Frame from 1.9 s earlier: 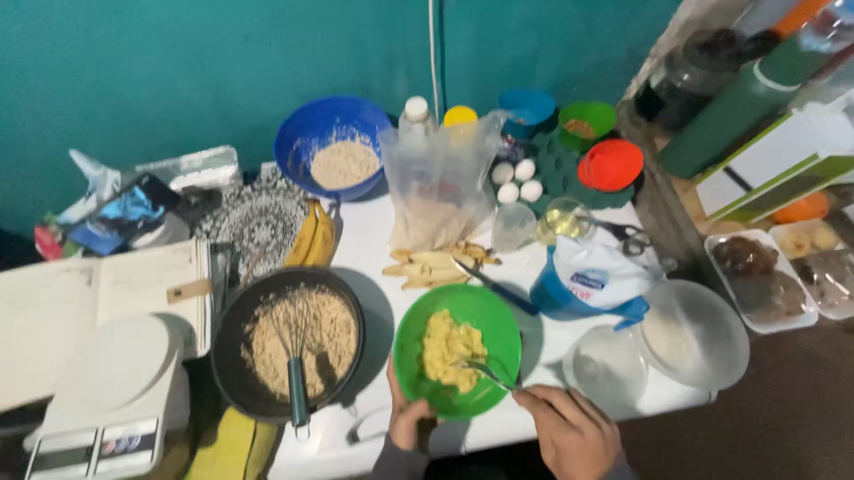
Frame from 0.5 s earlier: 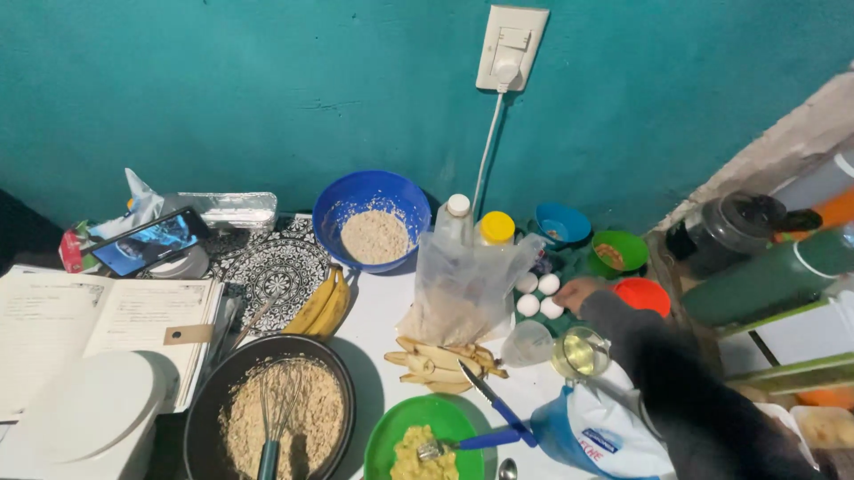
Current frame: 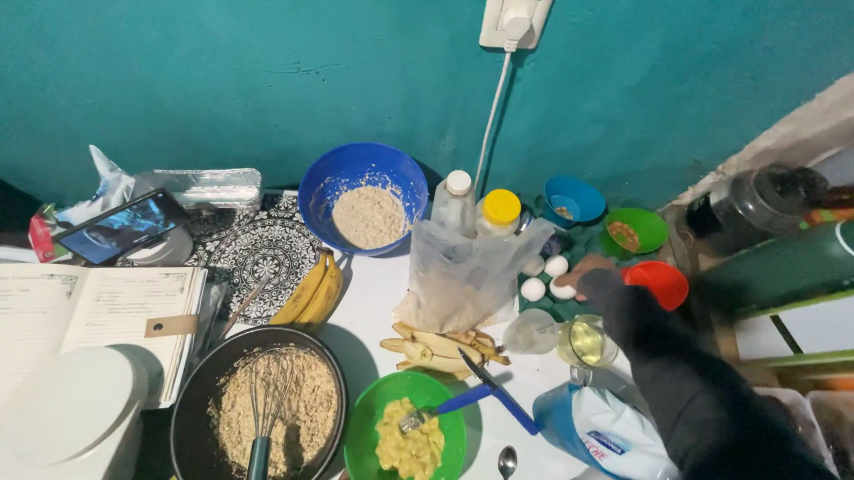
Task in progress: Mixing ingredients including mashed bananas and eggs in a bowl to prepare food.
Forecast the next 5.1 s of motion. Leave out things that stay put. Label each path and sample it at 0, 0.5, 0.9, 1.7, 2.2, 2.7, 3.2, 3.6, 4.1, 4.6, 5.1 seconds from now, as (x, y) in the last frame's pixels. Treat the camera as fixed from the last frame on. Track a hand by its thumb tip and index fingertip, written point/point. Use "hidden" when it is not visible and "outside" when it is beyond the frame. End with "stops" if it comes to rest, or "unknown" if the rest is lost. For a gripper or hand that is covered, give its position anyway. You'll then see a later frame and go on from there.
white egg: (562, 287) outside outside outside outside outside outside outside outside outside outside
small clear plastic cup: (530, 332) (530, 332) (530, 332) (509, 392) outside outside stops
metal spoon: (507, 472) (507, 472) (507, 472) (491, 464) hidden hidden hidden hidden hidden hidden outside
right hand: (554, 279)/(574, 282) outside outside outside/(491, 470) outside outside outside outside outside/(549, 469) outside outside

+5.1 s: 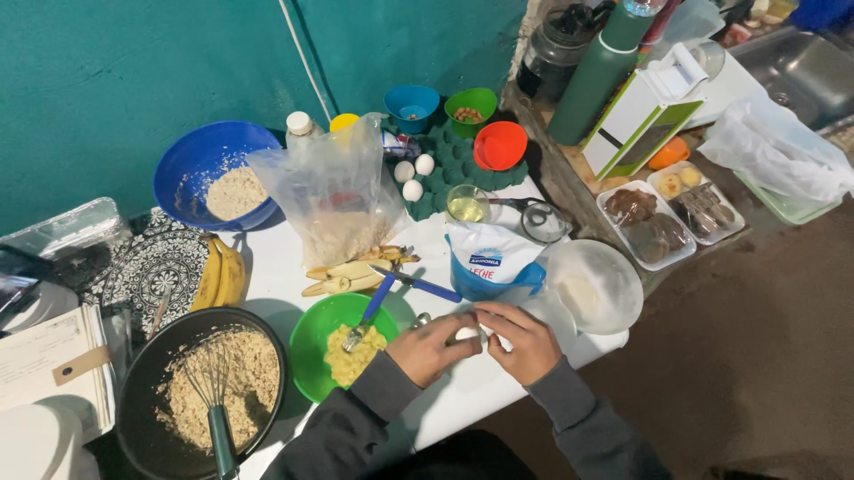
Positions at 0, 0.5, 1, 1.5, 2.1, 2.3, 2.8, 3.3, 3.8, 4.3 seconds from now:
white egg: (478, 335) (463, 328) (469, 322) (437, 293) (448, 275) (451, 269) (458, 258) stops
small clear plastic cup: (458, 338) (458, 338) (458, 338) (458, 338) (458, 338) (458, 338) (458, 338) (457, 336) (345, 376) (320, 368)
left hand: (453, 352)/(478, 347) (446, 346)/(451, 318) (453, 342)/(452, 317) (431, 346)/(421, 318) (418, 388)/(423, 372) (414, 393)/(419, 375) (373, 418)/(376, 399) (370, 430)/(367, 402) (355, 407)/(324, 359) (297, 384)/(312, 344)
right hand: (494, 334)/(478, 311) (483, 341)/(478, 309) (469, 338)/(470, 303) (427, 305)/(433, 275) (432, 246)/(432, 233) (429, 243)/(419, 227) (478, 301)/(460, 259) (441, 357)/(466, 309) (360, 400)/(354, 311) (396, 313)/(385, 280)

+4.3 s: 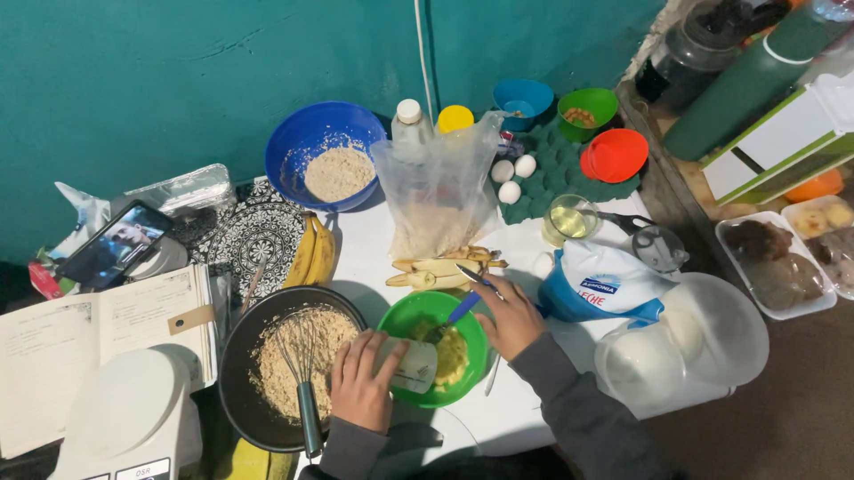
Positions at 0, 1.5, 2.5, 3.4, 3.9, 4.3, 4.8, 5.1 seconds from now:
blue-handled fork: (455, 315) (455, 315) (455, 315) (441, 321) (440, 312) (444, 342) (468, 319) (449, 373)
small clear plastic cup: (407, 364) (385, 353) (559, 352) (540, 343) stops
left hand: (383, 375)/(401, 339) (365, 373)/(372, 331) (553, 377)/(538, 328) (395, 385)/(401, 371) (401, 390)/(403, 381) (407, 398)/(388, 353) stops
right hand: (479, 318)/(473, 283) (502, 337)/(495, 296) (552, 398)/(546, 370) (453, 319)/(449, 313) (452, 318)/(438, 313) (446, 340)/(450, 337) (476, 328)/(469, 320) (469, 373)/(463, 365)

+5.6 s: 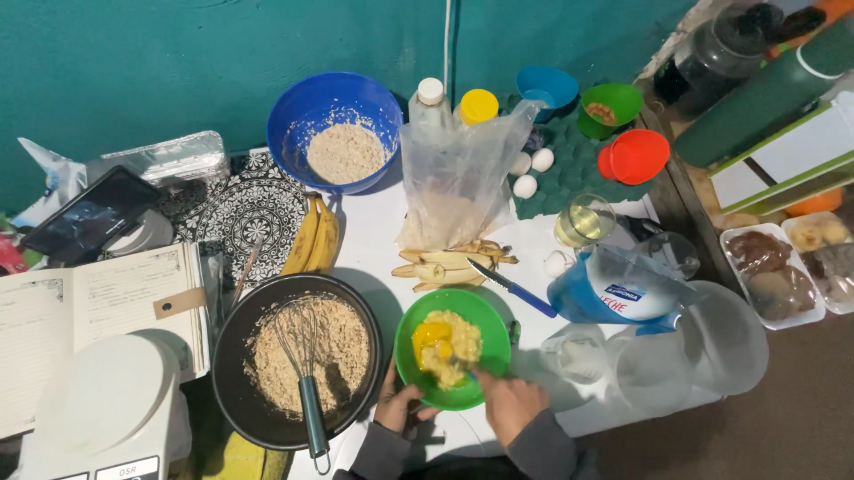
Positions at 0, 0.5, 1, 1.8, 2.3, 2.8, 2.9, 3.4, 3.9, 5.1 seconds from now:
blue-handled fork: (468, 372) (461, 379) (470, 381) (491, 374) (495, 364) (491, 345) (466, 382) (474, 387) (488, 382) (504, 354)
left hand: (417, 389)/(401, 349) (416, 393)/(401, 349) (415, 389)/(409, 361) (417, 404)/(405, 360) (417, 414)/(393, 349) (419, 414)/(394, 343) (418, 403)/(393, 341) (419, 410)/(393, 343) stops
right hand: (488, 385)/(473, 365) (491, 385)/(474, 365) (496, 381)/(478, 366) (505, 377)/(490, 360) (499, 378)/(489, 362) (500, 375)/(486, 353) (503, 386)/(485, 362) (501, 390)/(487, 371) (501, 384)/(492, 368) (501, 377)/(491, 360)

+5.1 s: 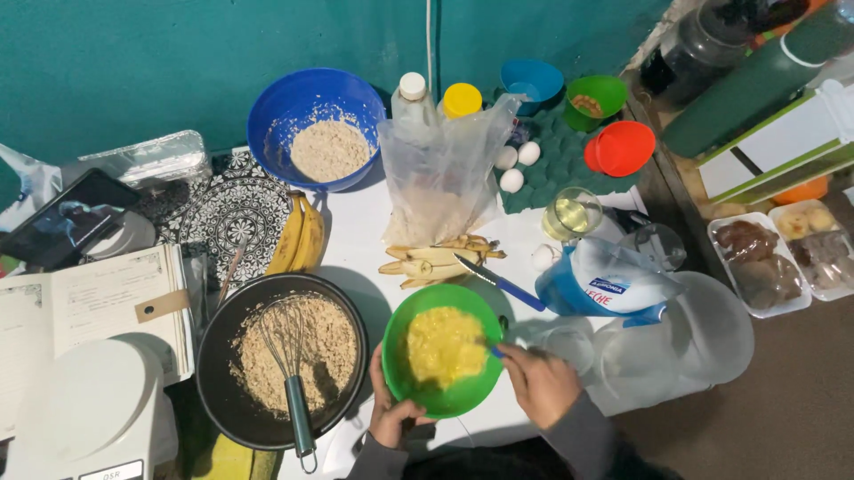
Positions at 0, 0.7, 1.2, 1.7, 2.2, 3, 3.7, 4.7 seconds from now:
blue-handled fork: (495, 351) (492, 344) (479, 346) (462, 382) (462, 397) (489, 351) (491, 354) (472, 353)
right hand: (494, 374)/(484, 356) (490, 373)/(481, 356) (494, 380)/(485, 365) (487, 383)/(477, 365) (491, 393)/(476, 374) (487, 383)/(473, 362) (489, 381)/(476, 363) (484, 387)/(472, 371)

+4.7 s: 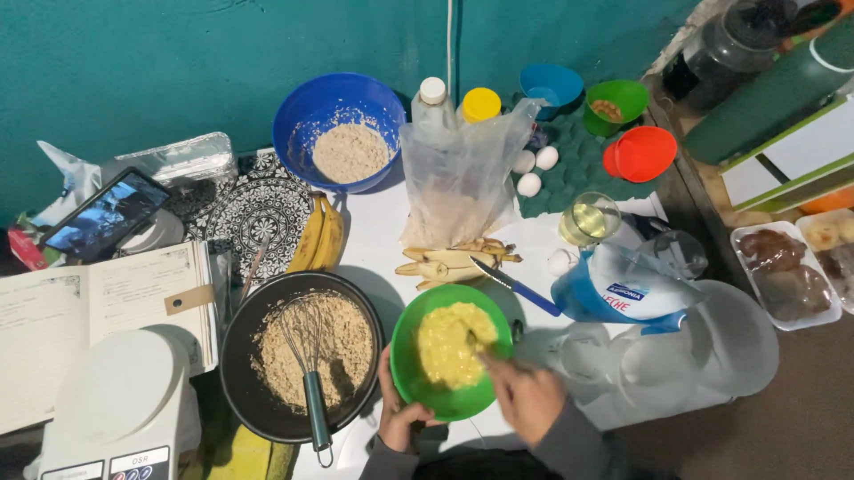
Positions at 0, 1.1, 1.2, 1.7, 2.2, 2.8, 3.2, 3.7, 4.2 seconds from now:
large green mixing bowl: (451, 352) (451, 361) (450, 356) (456, 360) (461, 369) stops
blue-handled fork: (484, 355) (509, 357) (486, 388) (483, 388) (509, 391) (511, 369) (523, 362) stops
left hand: (423, 415)/(394, 344) (419, 422)/(392, 348) (419, 417)/(392, 343) (426, 427)/(398, 350) (431, 436)/(398, 358) (433, 439)/(399, 360) (434, 441)/(401, 357) stops
right hand: (496, 389)/(484, 372) (505, 377)/(495, 363) (501, 389)/(491, 373) (503, 382)/(491, 366) (520, 382)/(509, 371) (519, 392)/(506, 375) (521, 382)/(511, 369) stops

